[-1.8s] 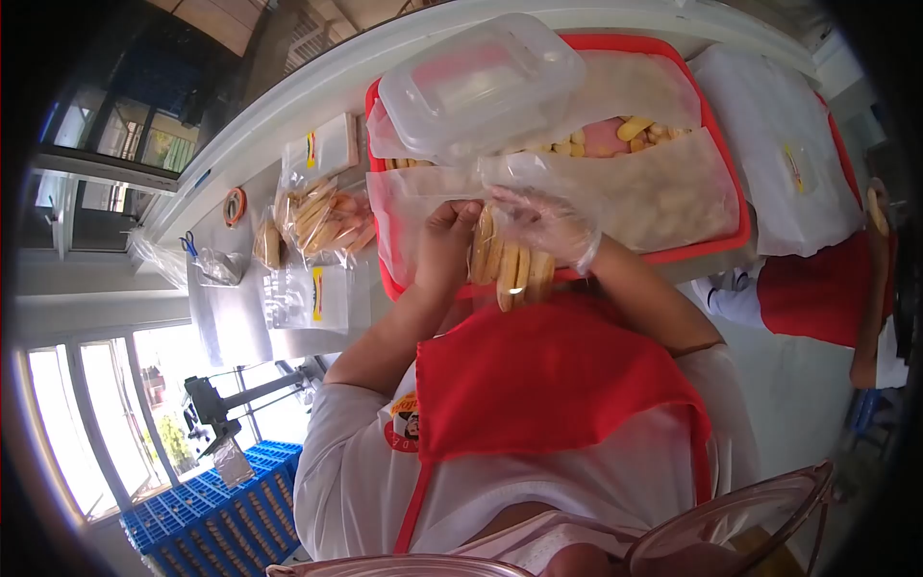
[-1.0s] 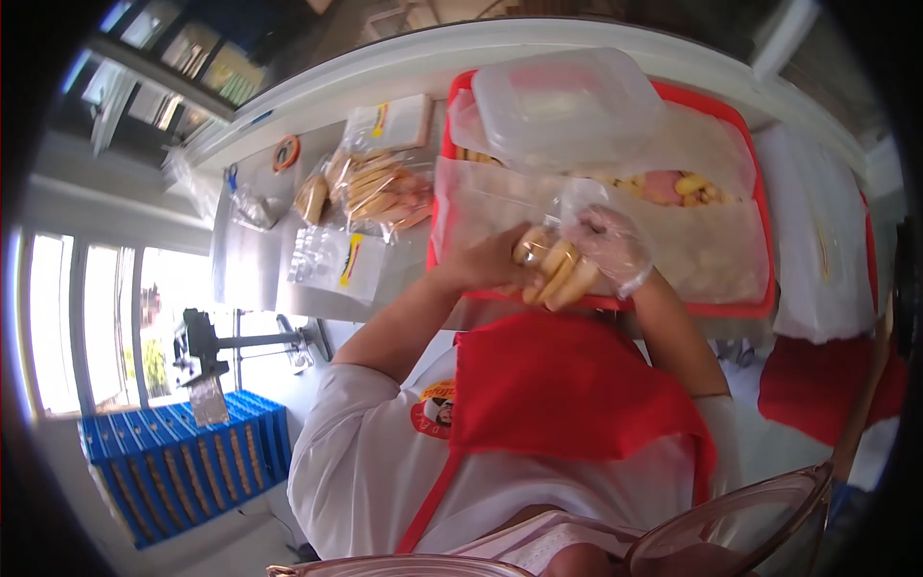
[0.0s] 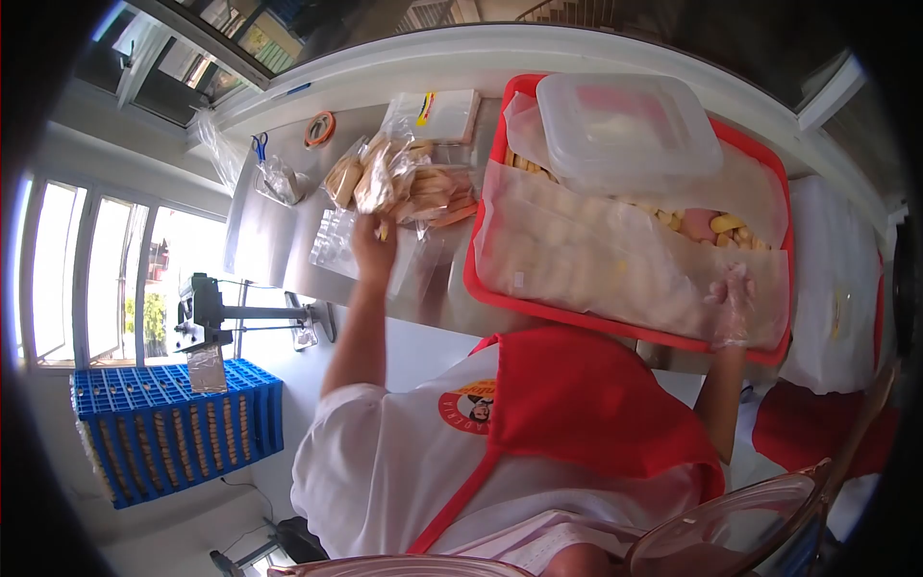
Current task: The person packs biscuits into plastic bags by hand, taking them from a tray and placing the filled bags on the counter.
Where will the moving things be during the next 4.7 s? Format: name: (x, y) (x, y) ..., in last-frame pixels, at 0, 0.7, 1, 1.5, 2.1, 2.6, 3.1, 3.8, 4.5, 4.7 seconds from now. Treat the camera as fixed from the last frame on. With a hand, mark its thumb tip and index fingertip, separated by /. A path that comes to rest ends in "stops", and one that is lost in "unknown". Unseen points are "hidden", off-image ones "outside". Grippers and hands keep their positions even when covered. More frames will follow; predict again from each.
clear plastic bag of biscuits: (382, 180) (350, 214) stops
clear plastic bag: hidden (408, 272) (439, 210) (621, 240) (585, 245) (634, 255) (603, 257) (608, 253) stops
sheet of white baking paper: (623, 267) (623, 267) (623, 267) (623, 267) (623, 267) (623, 267) (623, 267) (657, 271) (667, 270) (672, 280)
left hand: (389, 220)/(383, 220) (421, 226)/(423, 224) (418, 212)/(417, 209) (629, 281)/(619, 244) (557, 213)/(560, 204) (627, 242)/(622, 244) (590, 231)/(594, 228) (588, 237)/(593, 236) stops
right hand: (736, 269)/(733, 266) (690, 273)/(694, 262) (662, 280)/(666, 266) (632, 247)/(634, 222) (687, 231)/(683, 202) (636, 270)/(645, 269) (758, 260)/(760, 253) (760, 256)/(771, 248) (750, 278)/(758, 261) (740, 317)/(741, 283)

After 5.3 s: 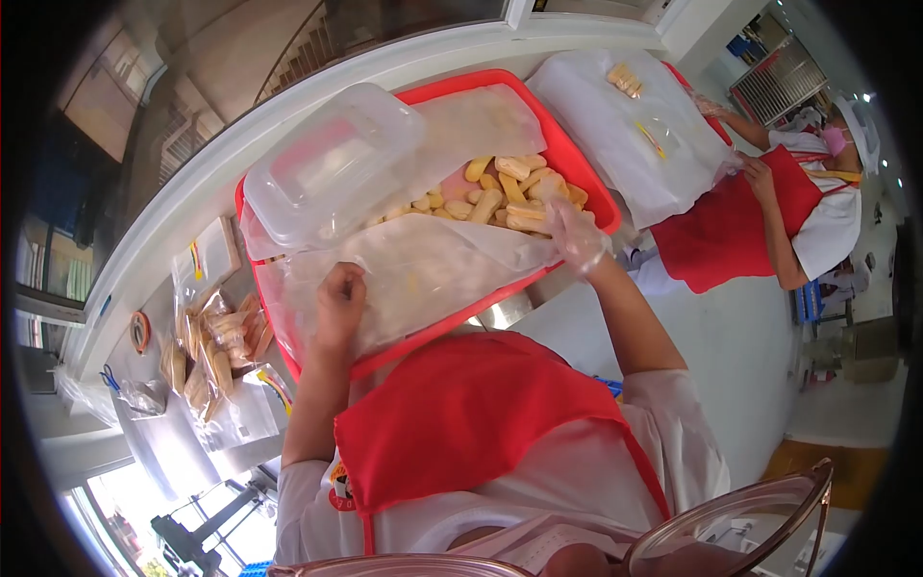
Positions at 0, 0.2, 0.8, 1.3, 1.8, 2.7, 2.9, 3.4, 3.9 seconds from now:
clear plastic bag: (384, 281) (385, 283) (383, 282) (383, 281) (379, 290) (336, 281) (346, 273) (354, 249) (342, 282)
handful of ladyfinger biscuits: (526, 218) (526, 217) (526, 216) (536, 198) (532, 198) (383, 267) (348, 286) (361, 261) (338, 285)
left hand: (356, 278)/(360, 274) (356, 281)/(358, 277) (353, 278)/(356, 276) (357, 279)/(359, 275) (354, 273)/(355, 266) (385, 282)/(380, 281) (415, 302)/(415, 305) (337, 276)/(350, 261) (319, 272)/(334, 255)
right hand: (549, 229)/(544, 216) (538, 222)/(537, 197) (536, 230)/(541, 212) (539, 202)/(552, 191) (530, 219)/(542, 196) (398, 314)/(383, 297) (401, 312)/(383, 301) (390, 279)/(385, 242) (547, 164)/(554, 145)

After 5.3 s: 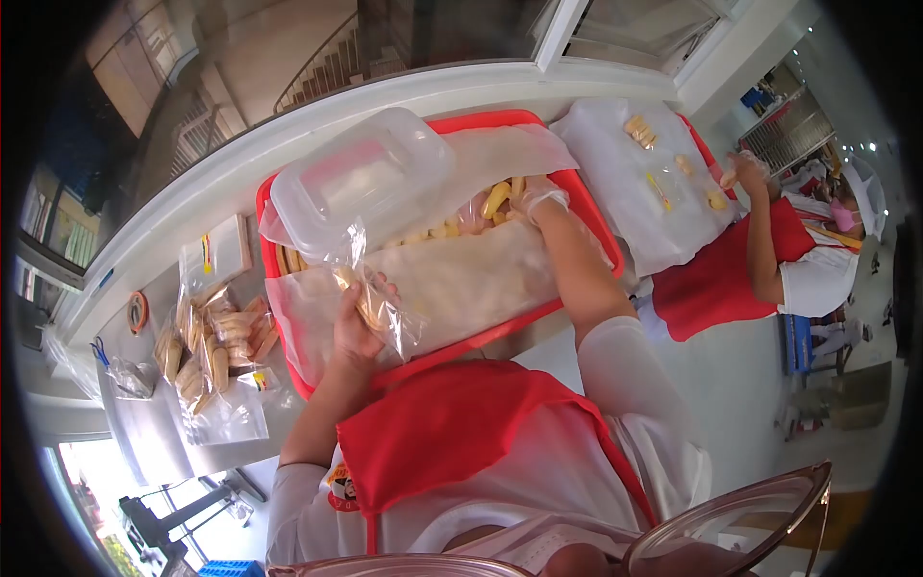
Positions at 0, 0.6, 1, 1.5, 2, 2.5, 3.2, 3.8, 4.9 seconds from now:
clear plastic bag: (371, 296) (369, 296) (352, 296) (364, 281) (369, 283) (380, 290) (327, 321) (343, 311) (353, 318)
handful of ladyfinger biscuits: (363, 299) (363, 298) (347, 299) (358, 294) (359, 300) (377, 309) (319, 315) (335, 304) (343, 314)
handful of ladyfinger biscuits: hidden (494, 207) (514, 189) (429, 310) (422, 295) (377, 280) (330, 309) (343, 296) (354, 302)
left hand: (353, 288)/(369, 272) (351, 287)/(368, 271) (333, 292)/(343, 273) (347, 283)/(356, 264) (348, 284)/(369, 258) (357, 290)/(376, 263) (306, 308)/(324, 280) (316, 304)/(342, 272) (320, 306)/(345, 276)
right hand: (513, 196)/(528, 162) (505, 189)/(518, 159) (515, 203)/(522, 166) (452, 346)/(432, 300) (452, 317)/(443, 276) (434, 289)/(435, 273) (516, 209)/(509, 204) (532, 200)/(522, 191) (503, 274)/(497, 249)

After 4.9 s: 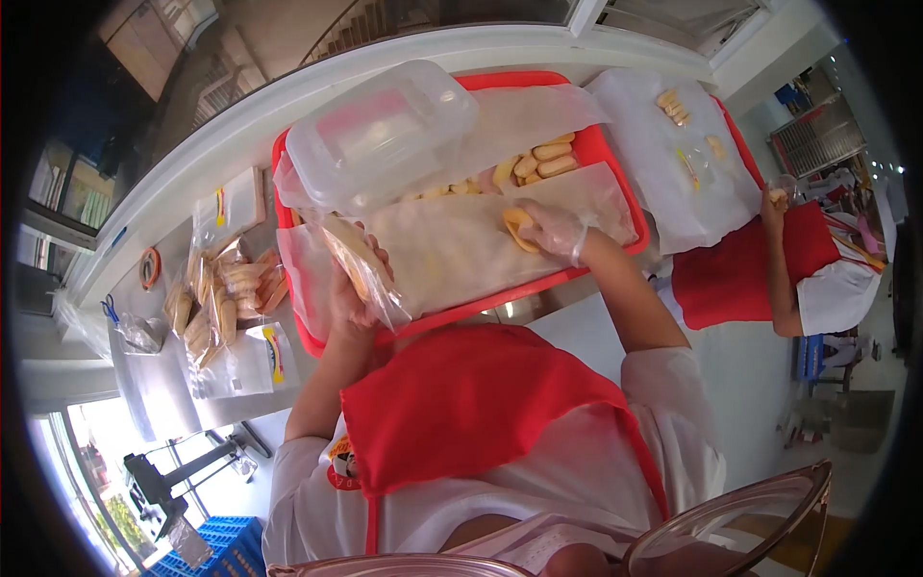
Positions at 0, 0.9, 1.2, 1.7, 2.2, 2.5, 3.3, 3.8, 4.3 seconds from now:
clear plastic bag: (363, 270) (366, 260) (358, 262) (342, 239) (342, 226) (359, 230) (378, 225) (388, 206) (395, 256)
handful of ladyfinger biscuits: (353, 265) (356, 260) (348, 261) (337, 251) (342, 250) (350, 252) (367, 247) (377, 241) (399, 289)
handful of ladyfinger biscuits: (365, 254) (368, 250) (359, 250) (338, 229) (333, 212) (356, 218) (377, 218) (381, 207) (391, 260)
handful of ladyfinger biscuits: (521, 229) (492, 192) (484, 190) (450, 270) (448, 222) (450, 208) (440, 187) (413, 167) (406, 220)
left hand: (329, 257)/(358, 227) (342, 255)/(362, 233) (335, 257)/(355, 235) (319, 242)/(338, 216) (318, 237)/(333, 202) (322, 247)/(345, 199) (358, 243)/(370, 193) (369, 228)/(376, 192) (323, 261)/(368, 232)
right hand: (524, 235)/(519, 208) (497, 180)/(497, 174) (486, 195)/(486, 192) (478, 286)/(468, 256) (470, 257)/(473, 212) (484, 236)/(497, 203) (484, 189)/(498, 160) (438, 180)/(469, 155) (438, 213)/(448, 186)

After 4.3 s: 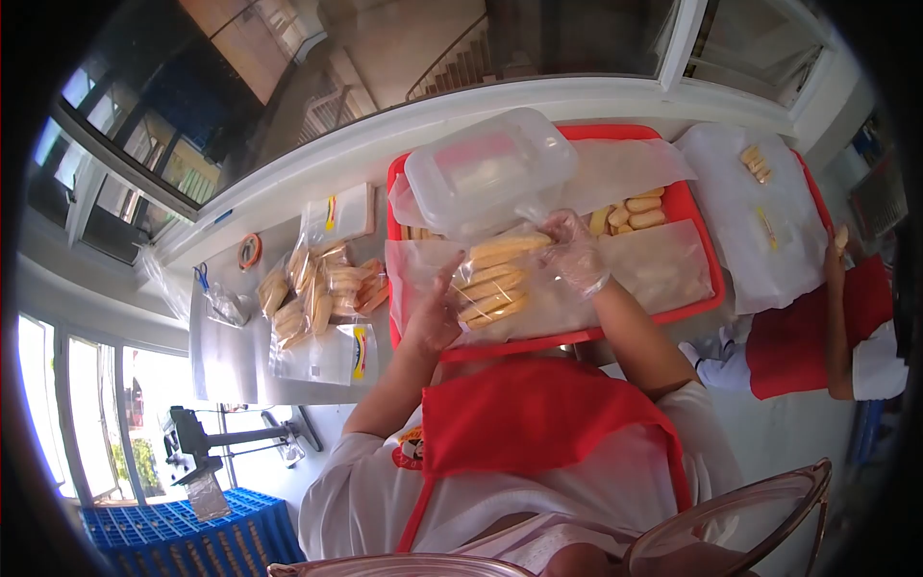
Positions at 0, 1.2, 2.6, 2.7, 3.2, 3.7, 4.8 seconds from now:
clear plastic bag: (495, 280) (499, 305) (529, 340) (531, 343) (540, 324) (512, 311) (475, 274)
handful of ladyfinger biscuits: (493, 309) (509, 333) hidden hidden (539, 337) (527, 329) (495, 299)
handful of ladyfinger biscuits: (490, 283) (495, 318) hidden hidden (518, 339) (502, 329) (488, 274)
handful of ladyfinger biscuits: (508, 250) (485, 284) hidden hidden (494, 343) (477, 310) (480, 250)
left hand: (431, 272)/(473, 257) (494, 323)/(495, 282) (478, 300)/(483, 285) (477, 298)/(483, 283) (470, 276)/(474, 275) (499, 338)/(488, 303) (466, 279)/(463, 261)
right hand: (536, 248)/(547, 225) (512, 263)/(506, 254) (461, 301)/(461, 290) (463, 301)/(461, 291) (502, 280)/(487, 292) (501, 305)/(490, 275) (525, 278)/(529, 256)

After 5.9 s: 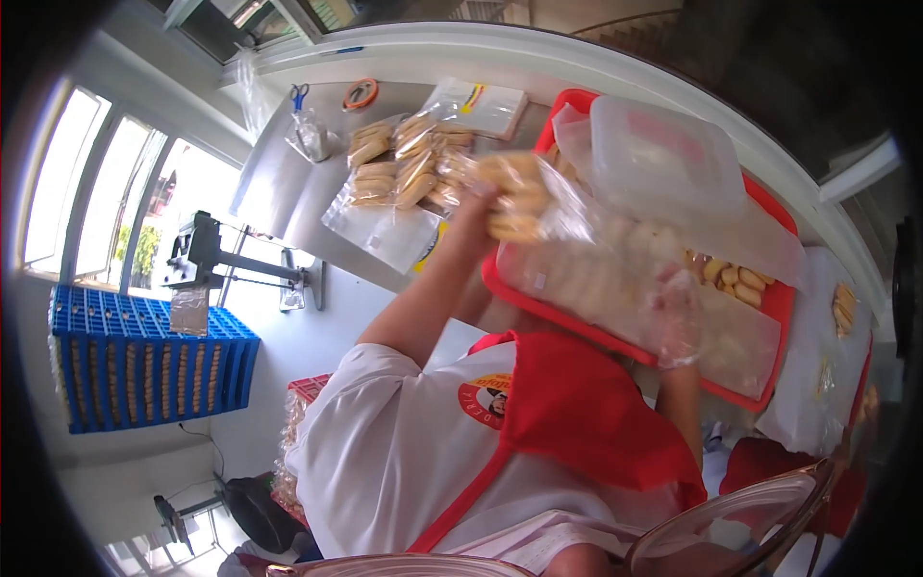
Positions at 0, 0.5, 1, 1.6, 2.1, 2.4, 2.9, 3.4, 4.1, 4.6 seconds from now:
clear plastic bag: (516, 198) (385, 154) stops
empty clear plastic bag: hidden hidden (413, 240) (499, 235) (638, 278) (645, 307) (618, 286) (634, 295) (603, 251) (634, 236)
sheet of white baking paper: (627, 281) (627, 281) (627, 281) (627, 281) (627, 281) (627, 281) (627, 281) (627, 281) (634, 296) (605, 343)
left hand: (488, 184)/(505, 172) (382, 173)/(349, 157) (452, 261)/(442, 243) (541, 241)/(549, 234) (626, 274)/(624, 277) (629, 291)/(627, 296) (616, 269)/(612, 271) (614, 273)/(614, 273) (568, 241)/(580, 238) (630, 252)/(640, 246)
right hand: (673, 283)/(668, 267) (717, 297)/(721, 286) (710, 311)/(715, 301) (699, 310)/(707, 300) (700, 312)/(712, 298) (656, 310)/(663, 280) (670, 305)/(683, 284) (642, 300)/(650, 296) (749, 304)/(746, 310) (677, 418)/(675, 415)

